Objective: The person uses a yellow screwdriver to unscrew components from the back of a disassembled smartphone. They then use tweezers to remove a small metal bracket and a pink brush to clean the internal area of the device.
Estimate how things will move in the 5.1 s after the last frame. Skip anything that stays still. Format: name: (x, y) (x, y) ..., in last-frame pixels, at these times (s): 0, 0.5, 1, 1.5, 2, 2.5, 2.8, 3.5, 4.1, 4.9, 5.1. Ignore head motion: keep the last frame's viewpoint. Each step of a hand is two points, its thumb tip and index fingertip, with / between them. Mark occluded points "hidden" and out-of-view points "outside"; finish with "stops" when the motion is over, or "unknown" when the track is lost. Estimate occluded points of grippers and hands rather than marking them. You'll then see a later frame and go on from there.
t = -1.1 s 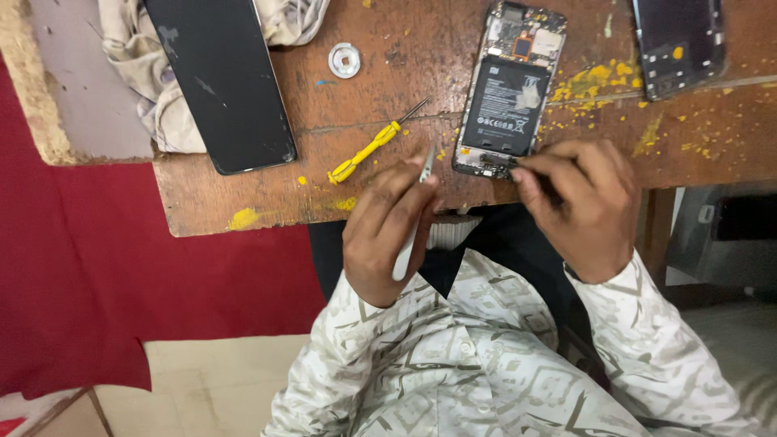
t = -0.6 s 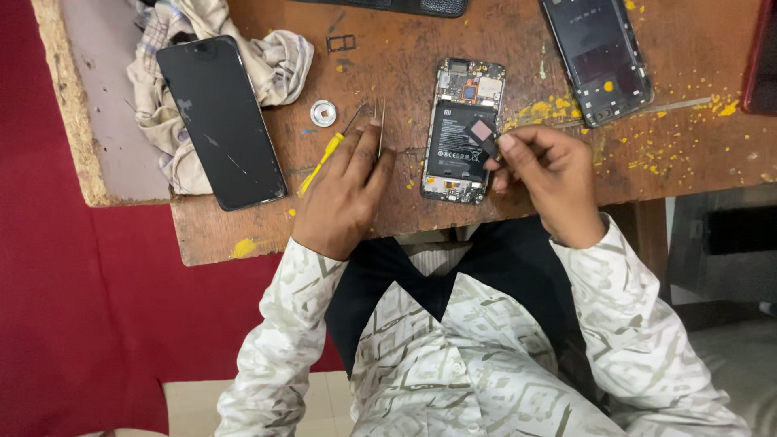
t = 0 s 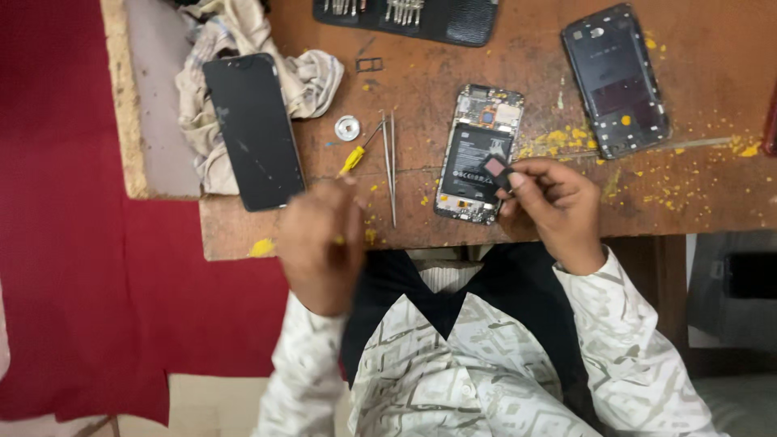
small black phone speaker module: (499, 172) (497, 173) (488, 174) (494, 187) (491, 190) (480, 178) (483, 179) (495, 171) (508, 163) (513, 184) (511, 181)
pink toothbrush: hidden hidden (53, 157) (429, 229) (433, 230) (441, 229) (413, 215) (445, 189) (430, 210) (462, 233) (456, 228)
left hand: (347, 201)/(345, 180) (260, 55)/(211, 27) (211, 30)/outside (470, 209)/(457, 174) (467, 214)/(468, 191) (473, 224)/(481, 188) (441, 197)/(446, 173) (466, 188)/(479, 164) (448, 201)/(450, 174) (503, 223)/(474, 238) (494, 215)/(465, 232)
right hand: (519, 177)/(512, 169) (514, 181)/(509, 169) (507, 181)/(503, 168) (504, 183)/(501, 176) (501, 186)/(497, 180) (504, 180)/(499, 174) (508, 179)/(501, 176) (506, 175)/(502, 151) (531, 171)/(522, 161) (532, 190)/(530, 183) (532, 190)/(528, 185)

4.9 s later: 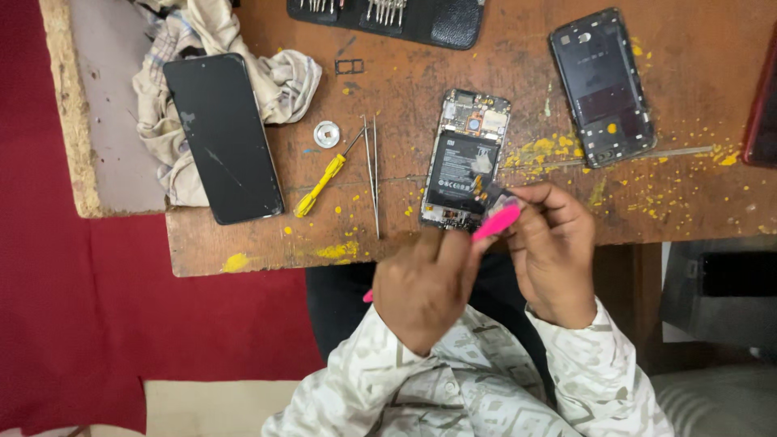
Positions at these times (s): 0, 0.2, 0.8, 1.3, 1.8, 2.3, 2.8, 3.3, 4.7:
small black phone speaker module: (497, 198) (495, 195) (509, 210) (530, 248) (525, 257) (517, 251) (512, 240) (478, 205) (504, 218)
pink toothbrush: (443, 252) (437, 248) (389, 205) (441, 240) (450, 241) (436, 232) (417, 221) (433, 261) (417, 246)
left hand: (486, 243)/(455, 259) (476, 235)/(446, 252) (407, 189)/(398, 209) (488, 255)/(482, 224) (489, 257)/(493, 246) (473, 240)/(485, 246) (455, 221)/(444, 195) (470, 261)/(450, 264) (435, 257)/(430, 238)
right hand: (516, 205)/(514, 197) (516, 205)/(512, 199) (525, 213)/(524, 208) (553, 254)/(553, 250) (548, 267)/(551, 267) (539, 259)/(545, 261) (531, 246)/(534, 245) (511, 227)/(503, 206) (525, 236)/(534, 220)

